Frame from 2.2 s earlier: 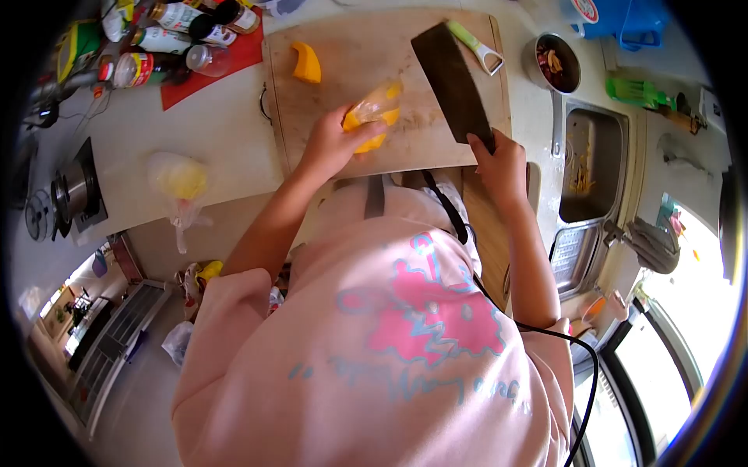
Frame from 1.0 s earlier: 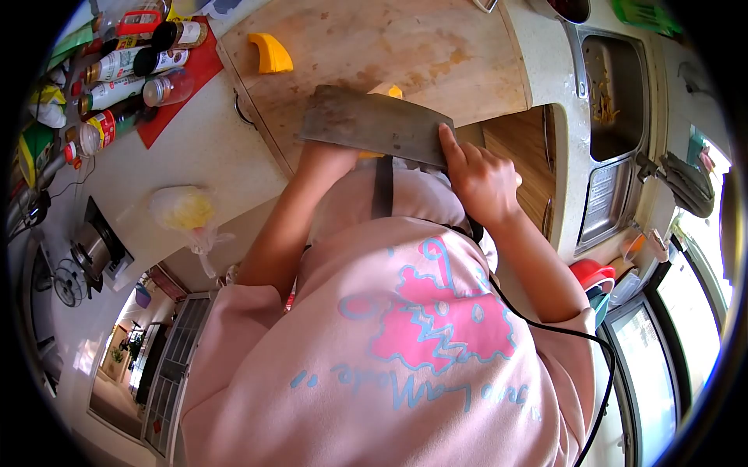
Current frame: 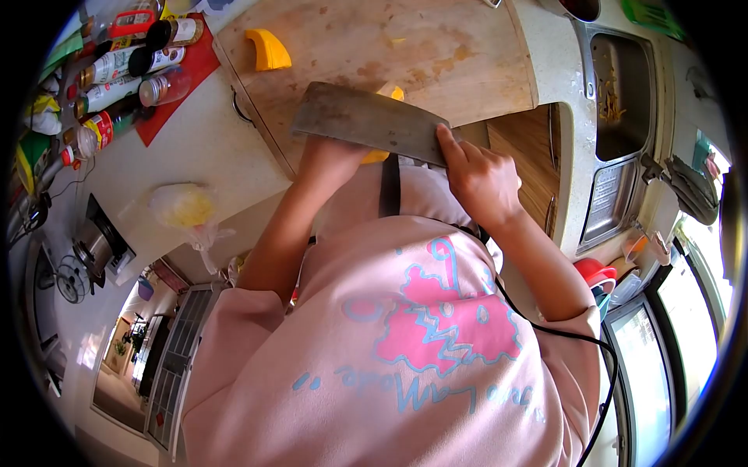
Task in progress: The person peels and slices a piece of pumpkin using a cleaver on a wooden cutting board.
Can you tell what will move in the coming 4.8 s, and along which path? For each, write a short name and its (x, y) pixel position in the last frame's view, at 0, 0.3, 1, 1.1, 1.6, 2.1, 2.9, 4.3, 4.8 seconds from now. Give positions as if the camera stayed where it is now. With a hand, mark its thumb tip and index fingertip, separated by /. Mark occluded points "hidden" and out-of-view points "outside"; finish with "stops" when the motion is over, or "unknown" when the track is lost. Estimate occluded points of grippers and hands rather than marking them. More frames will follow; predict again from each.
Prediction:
steel cleaver: (379, 123) (380, 121) (381, 123) (378, 125) (383, 116) (382, 129) (379, 122) (382, 119) (367, 100)
large curved pumpkin piece: (389, 93) (389, 93) (389, 96) (389, 97) (381, 151) (389, 103) (385, 156) (379, 148) (381, 138)
left hand: (375, 138)/(369, 117) (379, 137)/(370, 115) (376, 142)/(370, 121) (374, 142)/(370, 121) (378, 147)/(365, 148) (382, 143)/(374, 126) (380, 138)/(374, 126) (395, 147)/(387, 119) (397, 148)/(386, 130)
right hand: (457, 160)/(444, 128) (455, 156)/(446, 125) (455, 161)/(446, 130) (456, 162)/(445, 130) (459, 152)/(453, 122) (459, 165)/(449, 134) (455, 155)/(447, 126) (453, 157)/(448, 128) (436, 138)/(429, 113)

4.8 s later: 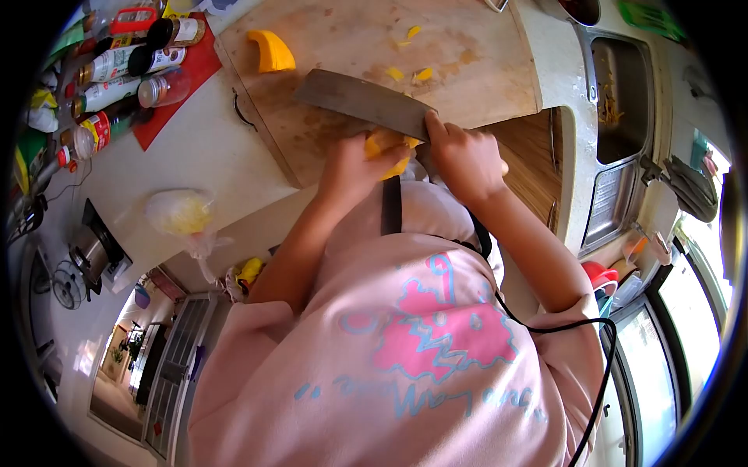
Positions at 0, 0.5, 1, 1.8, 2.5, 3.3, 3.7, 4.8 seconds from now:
steel cleaver: (374, 103) (392, 129) (388, 119) (398, 124) (377, 116) (393, 115) (377, 98) (379, 92)
large curved pumpkin piece: (388, 142) (393, 165) (385, 154) (374, 152) (370, 150) (371, 139) (372, 135) (369, 131)
left hand: (405, 152)/(393, 134) (395, 154)/(389, 132) (398, 145)/(391, 132) (387, 148)/(377, 128) (379, 145)/(375, 133) (379, 140)/(374, 135) (376, 142)/(368, 136) (367, 139)/(358, 133)
right hand: (444, 142)/(437, 116) (461, 167)/(454, 137) (458, 158)/(451, 127) (465, 168)/(460, 135) (450, 153)/(444, 127) (461, 158)/(457, 129) (446, 141)/(441, 118) (442, 133)/(442, 124)

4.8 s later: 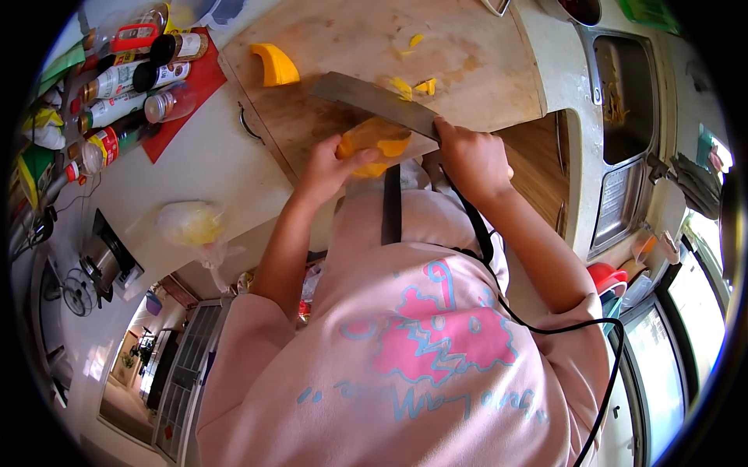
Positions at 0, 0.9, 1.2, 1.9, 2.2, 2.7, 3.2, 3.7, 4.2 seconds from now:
steel cleaver: (383, 104) (377, 148) (376, 143) (387, 133) (387, 131) (374, 118) (377, 120) (368, 147) (369, 139)
large curved pumpkin piece: (375, 142) (387, 116) (394, 112) (398, 102) (398, 101) (410, 105) (419, 110) (397, 115) (401, 109)
left hand: (373, 151)/(364, 144) (348, 145)/(348, 134) (364, 149)/(361, 131) (370, 137)/(368, 118) (370, 132)/(367, 114) (394, 137)/(390, 133) (393, 141)/(387, 130) (374, 159)/(379, 143) (390, 150)/(387, 136)
right hand: (447, 142)/(447, 134) (462, 183)/(446, 154) (465, 184)/(450, 153) (471, 174)/(462, 138) (470, 173)/(462, 141) (458, 177)/(456, 141) (465, 180)/(459, 141) (457, 196)/(450, 156) (458, 182)/(450, 144)

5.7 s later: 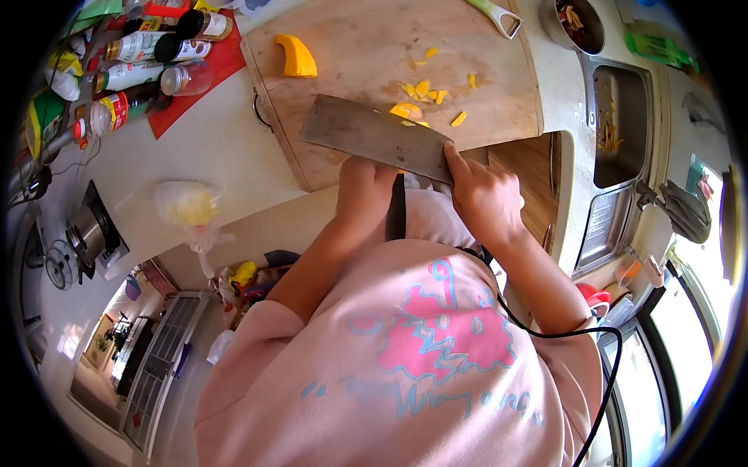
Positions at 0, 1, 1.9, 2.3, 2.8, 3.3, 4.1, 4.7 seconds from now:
steel cleaver: (383, 138) (369, 110) (429, 94) (432, 93) (438, 93) (428, 115) (432, 130) (388, 144)
large curved pumpkin piece: (406, 113) (403, 146) (351, 111) (353, 113) (363, 128) (364, 120) (372, 125) (378, 112)
left hand: (392, 156)/(390, 157) (405, 140)/(401, 134) (326, 120)/(332, 131) (346, 131)/(340, 118) (337, 114)/(346, 111) (339, 112)/(346, 110) (355, 128)/(364, 131) (369, 140)/(369, 134)
right hand: (462, 177)/(452, 146) (446, 151)/(442, 117) (469, 148)/(469, 139) (462, 149)/(466, 153) (464, 155)/(470, 162) (470, 173)/(466, 155) (464, 173)/(460, 148) (454, 187)/(441, 152)

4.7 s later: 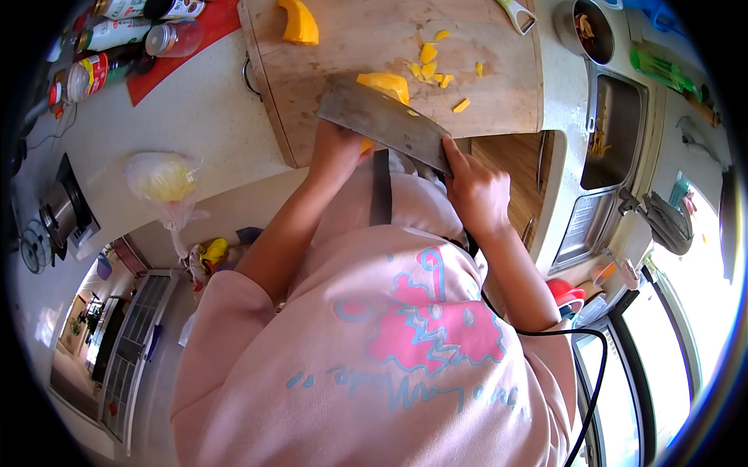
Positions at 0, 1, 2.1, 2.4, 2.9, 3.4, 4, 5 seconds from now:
steel cleaver: (389, 123) (359, 95) (375, 121) (372, 114) (368, 97) (398, 113) (369, 86) (392, 97)
large curved pumpkin piece: (382, 89) (368, 125) (383, 88) (385, 86) (398, 84) (397, 83) (395, 126) (393, 127)
left hand: (369, 117)/(369, 111) (356, 99)/(371, 109) (373, 121)/(372, 127) (377, 125)/(374, 117) (392, 118)/(397, 134) (381, 107)/(389, 121) (382, 103)/(397, 119) (384, 104)/(392, 123)
right hand: (454, 175)/(445, 137) (431, 134)/(426, 101) (451, 165)/(447, 132) (447, 162)/(443, 129) (441, 148)/(440, 116) (466, 169)/(465, 138) (442, 140)/(439, 107) (457, 153)/(456, 123)

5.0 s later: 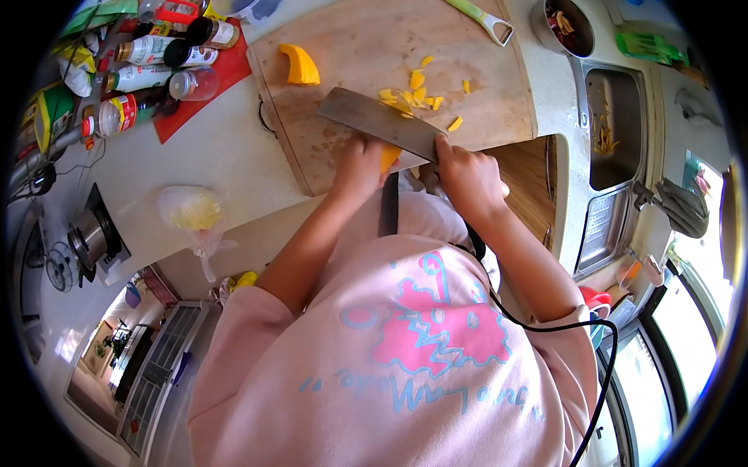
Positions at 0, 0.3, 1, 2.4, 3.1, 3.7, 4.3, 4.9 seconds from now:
steel cleaver: (386, 124) (361, 114) (376, 107) (384, 145) (374, 117) (370, 140) (371, 134) (384, 114)
large curved pumpkin piece: (389, 151) (387, 148) (387, 145) (386, 109) (390, 91) (384, 111) (389, 108) (394, 145)
left hand: (378, 131)/(389, 147) (374, 126)/(387, 143) (376, 132)/(390, 147) (388, 143)/(385, 154) (401, 126)/(403, 142) (387, 148)/(396, 171) (405, 156)/(407, 168) (393, 144)/(394, 172)
right hand: (451, 168)/(446, 139) (428, 151)/(424, 125) (445, 152)/(440, 132) (461, 174)/(448, 143) (456, 150)/(451, 127) (447, 171)/(438, 142) (443, 173)/(440, 145) (463, 150)/(448, 123)

